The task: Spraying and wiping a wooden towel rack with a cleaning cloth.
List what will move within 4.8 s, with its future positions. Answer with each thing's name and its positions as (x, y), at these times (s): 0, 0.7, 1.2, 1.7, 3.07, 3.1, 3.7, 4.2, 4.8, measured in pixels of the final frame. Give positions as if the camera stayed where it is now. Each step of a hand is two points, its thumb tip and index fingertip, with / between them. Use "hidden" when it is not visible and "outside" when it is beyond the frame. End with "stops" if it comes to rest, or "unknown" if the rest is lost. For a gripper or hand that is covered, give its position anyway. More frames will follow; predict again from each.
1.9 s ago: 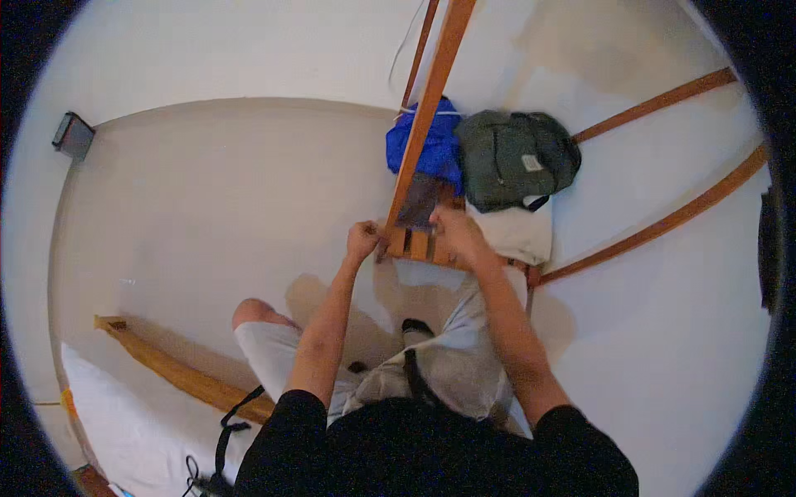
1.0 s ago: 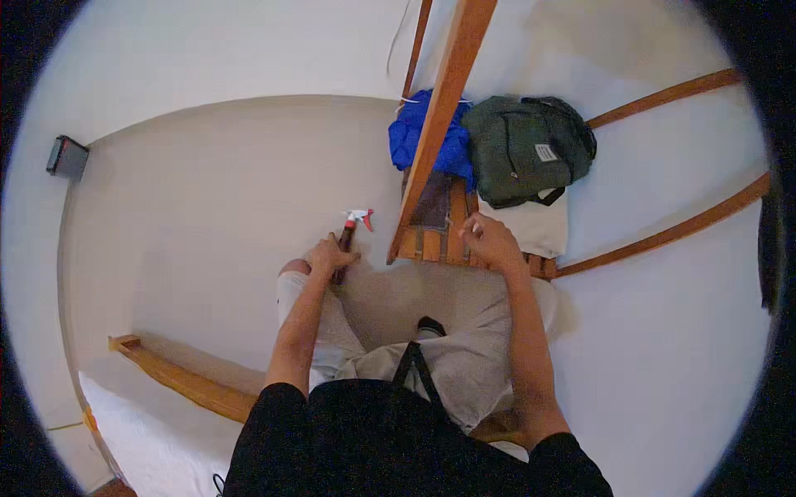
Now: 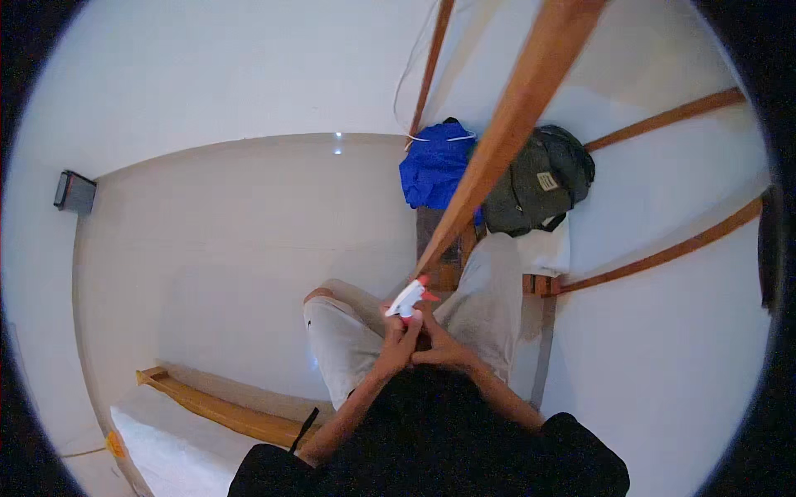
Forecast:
brown spray bottle with white and red trigger: (408, 319) (494, 330) (508, 333) (502, 342) (489, 352) (490, 356) (476, 341) (487, 365) (490, 392)
grey-brown cleaning cloth: (434, 234) (422, 236) (423, 243) (428, 300) (351, 180) (341, 183) (369, 207) (329, 30) (302, 93)
left hand: (416, 314)/(409, 308) (437, 258)/(436, 233) (433, 258)/(435, 246) (404, 294)/(401, 280) (374, 180)/(341, 167) (354, 187)/(320, 173) (394, 210)/(344, 183) (388, 12)/(276, 3) (332, 129)/(263, 88)
right hand: (405, 359)/(411, 304) (501, 313)/(506, 292) (509, 321)/(513, 302) (506, 330)/(518, 292) (470, 326)/(480, 286) (466, 330)/(476, 289) (458, 330)/(449, 275) (460, 338)/(459, 281) (467, 371)/(473, 282)

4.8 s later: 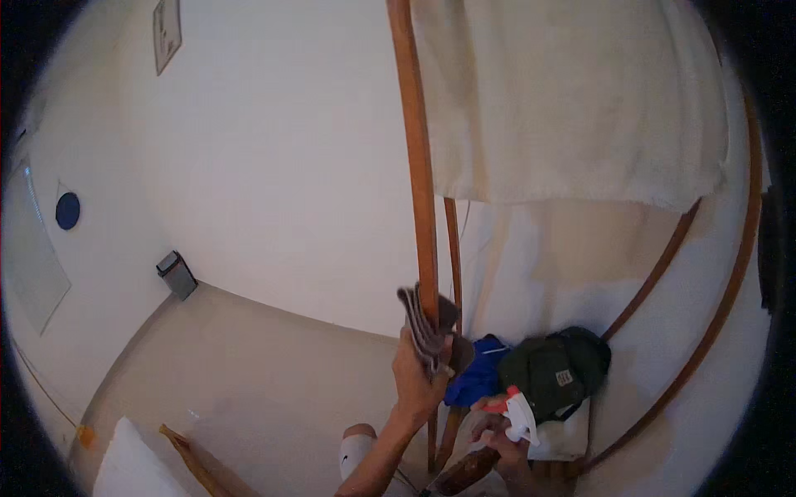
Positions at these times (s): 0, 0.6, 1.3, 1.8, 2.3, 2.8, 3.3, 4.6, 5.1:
brown spray bottle with white and red trigger: (491, 450) (506, 439) (515, 436) (539, 381) (552, 409) (539, 401) (521, 409) (482, 434) (510, 432)
grey-brown cleaning cloth: (434, 328) (462, 308) (479, 265) (473, 375) (491, 303) (471, 341) (458, 390) (492, 300) (496, 227)
left hand: (446, 343)/(426, 325) (493, 346)/(448, 287) (489, 290)/(501, 264) (480, 392)/(487, 382) (502, 307)/(463, 265) (486, 343)/(456, 317) (464, 386)/(459, 374) (505, 300)/(478, 280) (515, 214)/(486, 210)
right hand: (480, 435)/(485, 401) (483, 439)/(478, 425) (498, 423)/(496, 395) (521, 351)/(521, 305) (530, 392)/(524, 363) (561, 341)/(532, 333) (521, 353)/(506, 363) (457, 415)/(454, 401) (484, 420)/(483, 409)

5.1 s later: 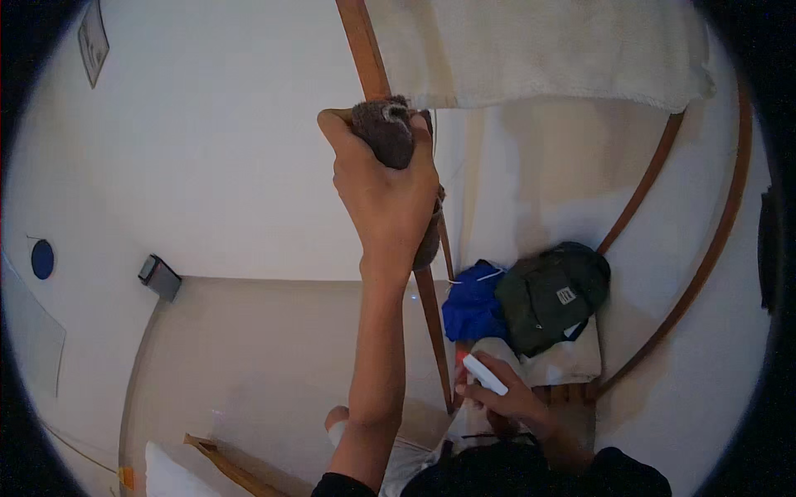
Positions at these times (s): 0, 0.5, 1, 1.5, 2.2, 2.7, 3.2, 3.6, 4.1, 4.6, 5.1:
brown spray bottle with white and red trigger: (494, 400) (485, 403) (498, 397) (492, 402) (482, 403) (487, 402) (451, 419) (468, 408) (482, 412) stops
grey-brown cleaning cloth: (396, 147) (437, 292) (364, 153) (378, 154) (365, 143) (412, 247) (352, 116) (400, 281) (328, 119) (337, 119) (384, 253)
left hand: (419, 121)/(374, 127) (454, 302)/(402, 265) (384, 144)/(344, 148) (400, 146)/(381, 145) (395, 163)/(345, 113) (429, 264)/(409, 237) (384, 148)/(331, 88) (419, 306)/(398, 286) (360, 152)/(348, 100) (383, 163)/(374, 102) (421, 273)/(414, 246)
right hand: (459, 388)/(459, 372) (465, 371)/(465, 361) (488, 358)/(490, 346) (474, 368)/(472, 353) (465, 368)/(470, 338) (476, 373)/(484, 355) (434, 400)/(436, 378) (454, 387)/(458, 365) (474, 392)/(481, 369) (463, 383)/(476, 361) (473, 390)/(478, 367)

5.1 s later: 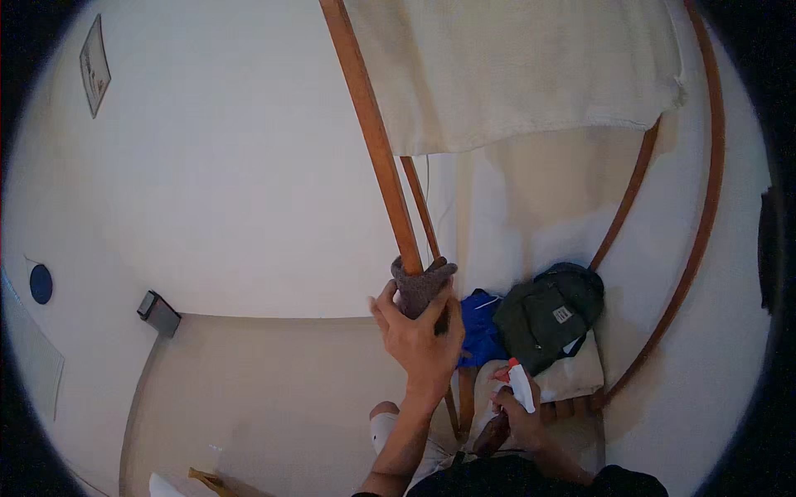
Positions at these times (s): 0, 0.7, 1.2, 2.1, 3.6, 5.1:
brown spray bottle with white and red trigger: (506, 410) (514, 407) (482, 410) (474, 425) (503, 419) (504, 417)
grey-brown cleaning cloth: (423, 287) (423, 279) (411, 222) (444, 308) (432, 287) (440, 330)
left hand: (452, 301)/(447, 280) (439, 270)/(398, 264) (420, 189)/(404, 192) (465, 295)/(449, 284) (453, 263)/(432, 269) (469, 316)/(450, 308)
right hand: (495, 395)/(496, 376) (503, 392)/(504, 376) (459, 399)/(460, 379) (450, 414)/(447, 401) (495, 401)/(494, 388) (497, 395)/(494, 385)

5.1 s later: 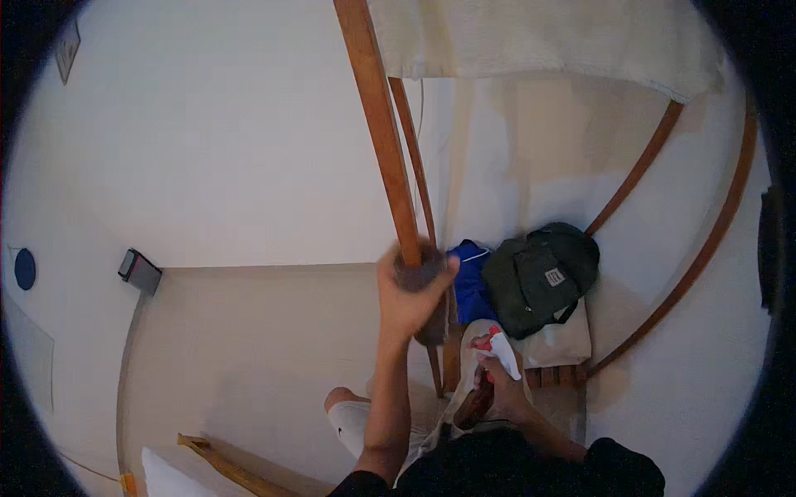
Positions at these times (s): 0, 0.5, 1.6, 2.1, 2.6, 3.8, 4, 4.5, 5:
brown spray bottle with white and red trigger: (488, 383) (489, 385) (486, 381) (510, 379) (499, 381) (519, 383) (522, 379) (517, 385) (504, 383)
grey-brown cleaning cloth: (422, 278) (418, 237) (430, 324) (424, 253) (420, 236) (454, 317) (454, 272) (456, 340) (464, 278)
left hand: (455, 263)/(433, 253) (436, 217)/(417, 219) (447, 308)/(434, 307) (450, 229)/(433, 231) (443, 218)/(426, 220) (467, 304)/(454, 302) (472, 259)/(454, 255) (467, 337)/(455, 330) (488, 264)/(467, 257)
right hand: (480, 358)/(478, 346) (483, 354)/(477, 345) (476, 357)/(471, 347) (504, 352)/(503, 343) (494, 349)/(492, 339) (511, 363)/(503, 359) (518, 354)/(511, 348) (514, 362)/(511, 351) (490, 376)/(485, 359)

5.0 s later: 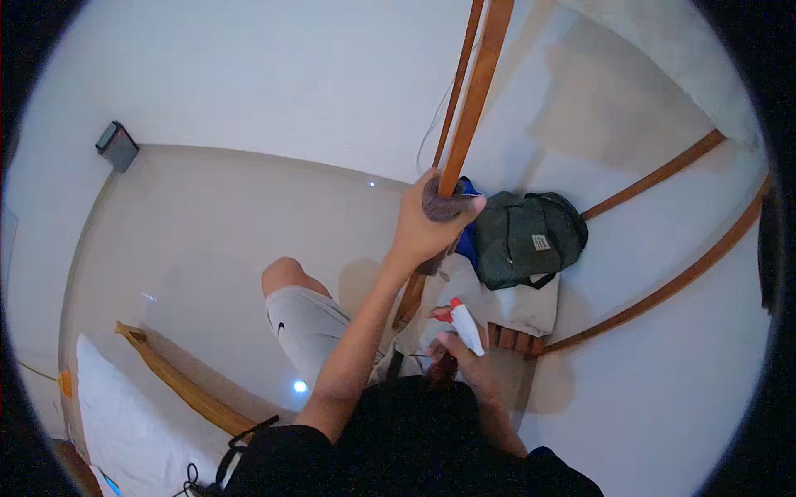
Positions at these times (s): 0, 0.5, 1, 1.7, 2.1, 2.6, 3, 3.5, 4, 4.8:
brown spray bottle with white and red trigger: (453, 347) (442, 348) (447, 350) (487, 345) (493, 313) (475, 294) (462, 283) (464, 275) (463, 285) (462, 316)
grey-brown cleaning cloth: (444, 211) (406, 279) (425, 257) (443, 218) (424, 245) (419, 226) (424, 216) (412, 229) (409, 213) (422, 207)
left hand: (477, 204)/(455, 188) (419, 279)/(411, 266) (440, 253)/(431, 246) (470, 214)/(456, 206) (439, 241)/(431, 233) (432, 217)/(420, 217) (440, 210)/(428, 206) (432, 229)/(419, 224) (428, 208)/(414, 203) (442, 203)/(430, 199)
right hand: (440, 334)/(441, 311) (422, 335)/(437, 298) (428, 334)/(443, 304) (477, 326)/(489, 300) (477, 297)/(481, 268) (462, 272)/(452, 266) (451, 258)/(442, 266) (457, 243)/(450, 236) (455, 265)/(445, 259) (453, 300)/(461, 281)

